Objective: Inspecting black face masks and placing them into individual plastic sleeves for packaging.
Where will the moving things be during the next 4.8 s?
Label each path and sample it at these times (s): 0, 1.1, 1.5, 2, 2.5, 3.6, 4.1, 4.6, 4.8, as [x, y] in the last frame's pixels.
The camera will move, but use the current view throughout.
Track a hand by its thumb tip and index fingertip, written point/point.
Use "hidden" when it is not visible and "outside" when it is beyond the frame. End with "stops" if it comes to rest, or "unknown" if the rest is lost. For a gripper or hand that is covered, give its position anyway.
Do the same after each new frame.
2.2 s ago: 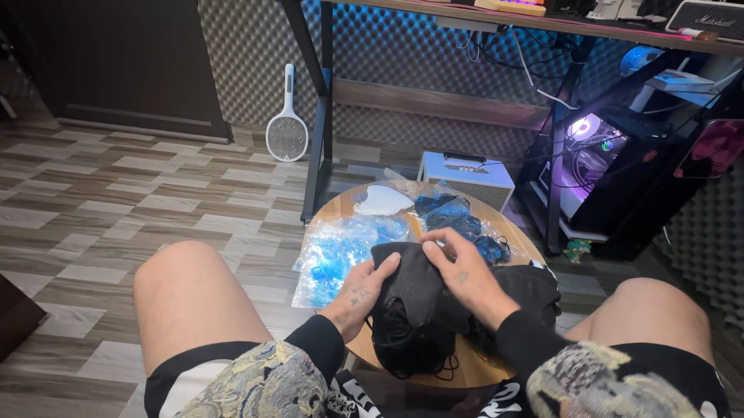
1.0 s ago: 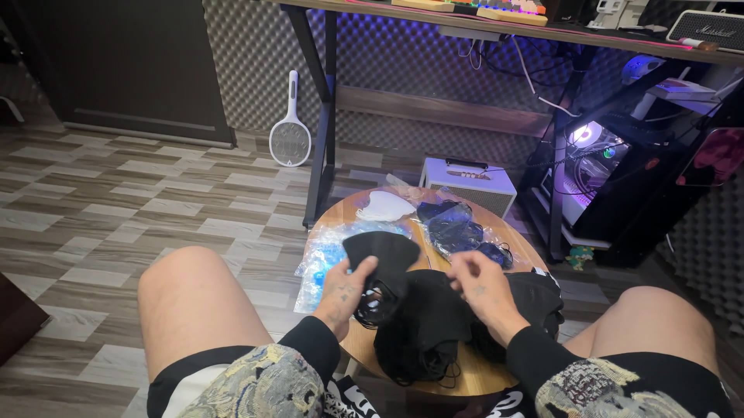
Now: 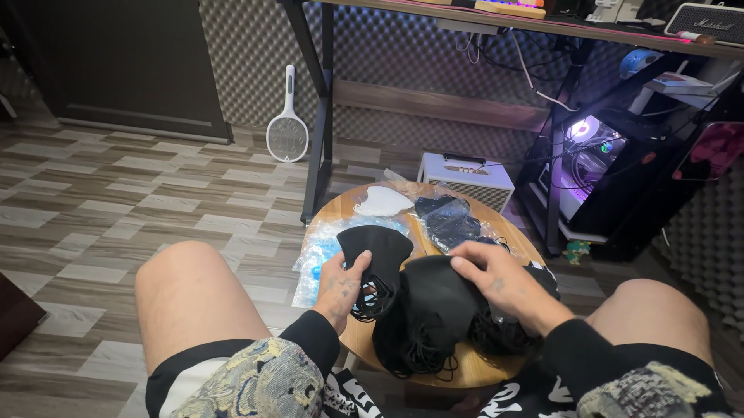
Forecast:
stack of black face masks: [374, 258] [398, 274] [410, 279] [371, 259] [370, 259] [370, 249] [391, 264] [406, 274] [413, 276]
black face mask: [439, 296] [413, 270] hidden hidden hidden hidden hidden hidden hidden
black face mask: hidden hidden hidden [428, 299] [428, 299] [408, 277] [403, 260] hidden hidden
left hand: [372, 250]/[372, 257] [411, 256]/[413, 269] [407, 249]/[406, 261] [374, 247]/[368, 260] [370, 247]/[366, 258] [379, 249]/[373, 256] [398, 251]/[398, 264] [404, 248]/[407, 259] [387, 229]/[393, 232]
right hand: [453, 262]/[442, 263] [426, 247]/[435, 249] [434, 236]/[425, 240] [445, 262]/[446, 260] [446, 295]/[453, 275] [431, 244]/[427, 254] [431, 246]/[430, 236] [428, 243]/[423, 240] [435, 248]/[424, 250]

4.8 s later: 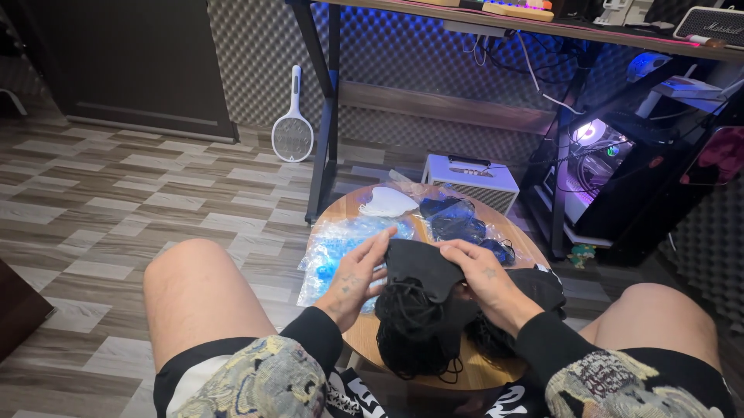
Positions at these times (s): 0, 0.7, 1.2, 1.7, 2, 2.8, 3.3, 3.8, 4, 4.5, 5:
stack of black face masks: [418, 276] [422, 268] [512, 266] [510, 278] [511, 280] [472, 237] [459, 275] [534, 199] [526, 212] [513, 237] [468, 259]
clear plastic sleeve: hidden hidden [351, 265] [348, 265] [351, 265] [411, 208] [425, 236] [445, 239] [439, 242] [436, 278] [441, 276]
left hand: [394, 229]/[399, 232] [413, 242]/[409, 228] [352, 242]/[349, 238] [328, 276]/[305, 269] [328, 276]/[320, 272] [406, 208]/[398, 201] [406, 202]/[407, 176] [444, 223]/[461, 191] [447, 228]/[470, 191] [469, 251]/[484, 188] [467, 248]/[485, 189]
right hand: [440, 248]/[430, 250] [448, 232]/[443, 231] [502, 247]/[529, 262] [511, 263]/[527, 277] [511, 267]/[522, 281] [485, 224]/[462, 234] [462, 268]/[450, 264] [535, 193]/[524, 183] [519, 205]/[505, 201] [501, 238]/[481, 235] [485, 251]/[487, 264]

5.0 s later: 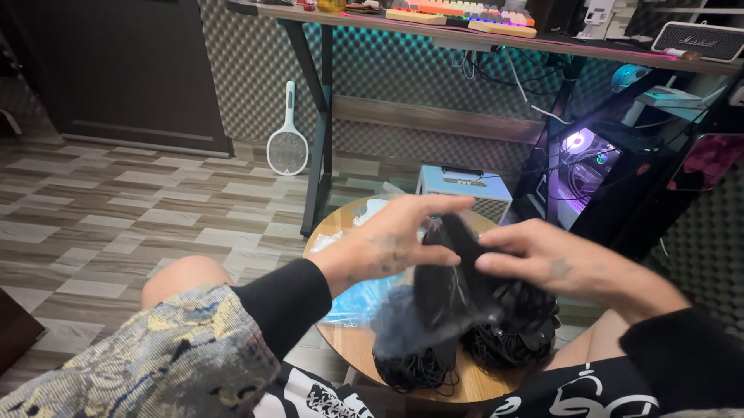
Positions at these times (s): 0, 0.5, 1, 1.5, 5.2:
stack of black face masks: [459, 273] [433, 300] [469, 245] [463, 243] hidden
clear plastic sleeve: [432, 290] [430, 291] [458, 225] [473, 241] hidden
left hand: [457, 263]/[473, 204] [467, 281]/[488, 211] [448, 203]/[414, 166] [470, 220]/[459, 225] [352, 273]/[352, 278]
right hand: [475, 265]/[479, 277] [454, 290]/[454, 301] [491, 245]/[475, 242] [475, 225]/[480, 244] [727, 292]/[713, 277]

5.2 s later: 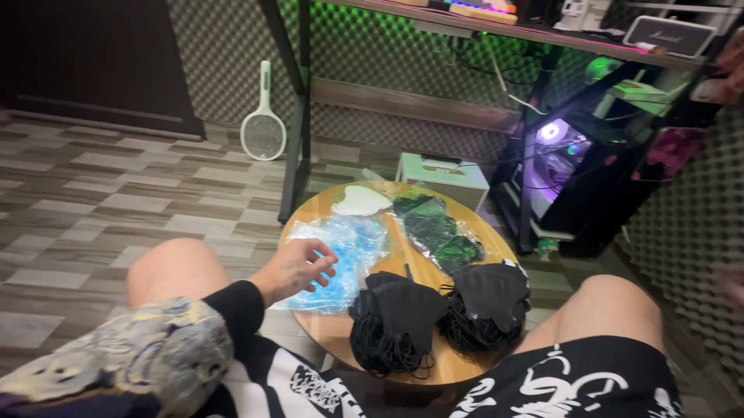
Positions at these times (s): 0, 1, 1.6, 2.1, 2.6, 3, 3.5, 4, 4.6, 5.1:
black face mask: [407, 304] [407, 304] [414, 244] [378, 220] [368, 237] [363, 238] [342, 239] [371, 237] [378, 244] [372, 244]
black face mask: hidden hidden hidden [405, 303] [405, 303] [405, 303] [426, 277] [394, 242] [393, 247] hidden
left hand: [333, 258]/[333, 263] [374, 200]/[379, 201] [406, 215]/[384, 220] [369, 209]/[379, 214] [358, 227]/[365, 233] [353, 230]/[359, 229] [333, 228]/[331, 230] [365, 198]/[379, 230] [395, 231]/[399, 244] [363, 232]/[370, 236]
right hand: [678, 271]/[667, 259] [425, 291]/[433, 286] [436, 234]/[427, 224] [415, 289]/[421, 274] [423, 302]/[431, 289] [431, 290]/[433, 289] [439, 248]/[437, 247] [412, 227]/[413, 219] [411, 222]/[411, 234] [415, 298]/[422, 288]

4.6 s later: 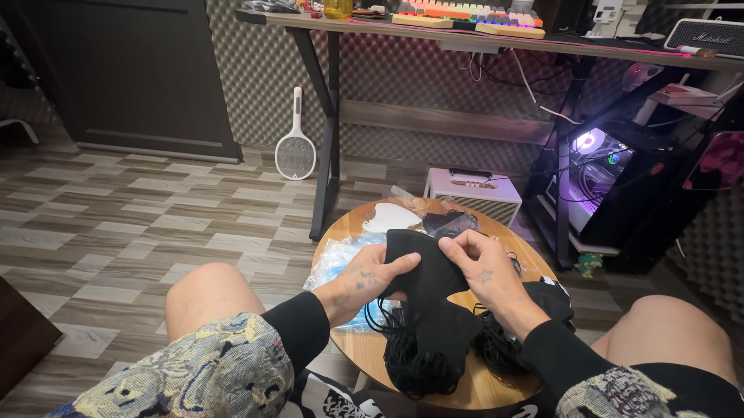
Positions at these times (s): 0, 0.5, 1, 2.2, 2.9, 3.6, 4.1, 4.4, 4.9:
black face mask: [409, 265] [403, 263] [401, 264] [405, 268] [410, 266] [399, 258] [398, 262] [388, 259] [383, 259]
black face mask: [444, 329] [444, 329] [444, 329] [421, 269] [422, 268] hidden hidden hidden hidden
left hand: [426, 251]/[429, 263] [393, 251]/[400, 255] [391, 251]/[395, 252] [417, 247]/[419, 262] [430, 254]/[426, 262] [393, 251]/[395, 247] [385, 251]/[391, 247] [381, 246]/[378, 248] [374, 244]/[373, 249]
right hand: [441, 240]/[441, 253] [447, 317]/[454, 307] [462, 314]/[472, 314] [440, 253]/[437, 239] [441, 250]/[438, 249] [456, 327]/[469, 310] [469, 308]/[472, 310] [472, 296]/[474, 290] [456, 318]/[456, 315]

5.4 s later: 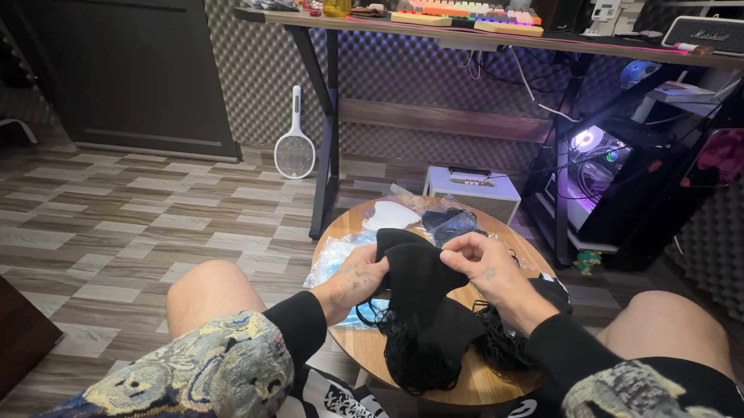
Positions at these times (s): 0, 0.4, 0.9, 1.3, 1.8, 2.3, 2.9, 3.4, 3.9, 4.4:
black face mask: [398, 250] [409, 265] [422, 268] [424, 270] [429, 263] [410, 247] [406, 250] [390, 249] [403, 257] [414, 267]
black face mask: hidden hidden hidden hidden hidden [438, 319] [438, 319] [463, 317] [427, 278] [425, 263]
left hand: [408, 246]/[409, 261] [417, 239]/[421, 259] [419, 233]/[419, 236] [404, 218]/[410, 226] [430, 241]/[427, 249] [409, 240]/[405, 236] [396, 241]/[402, 243] [384, 242]/[381, 240] [416, 258]/[414, 265] [432, 254]/[427, 263]
right hand: [441, 258]/[443, 248] [439, 252]/[441, 246] [445, 239]/[436, 238] [443, 241]/[428, 242] [448, 235]/[436, 230] [452, 313]/[463, 296] [467, 306]/[475, 311] [480, 289]/[467, 291] [445, 262]/[447, 259] [443, 249]/[448, 248]

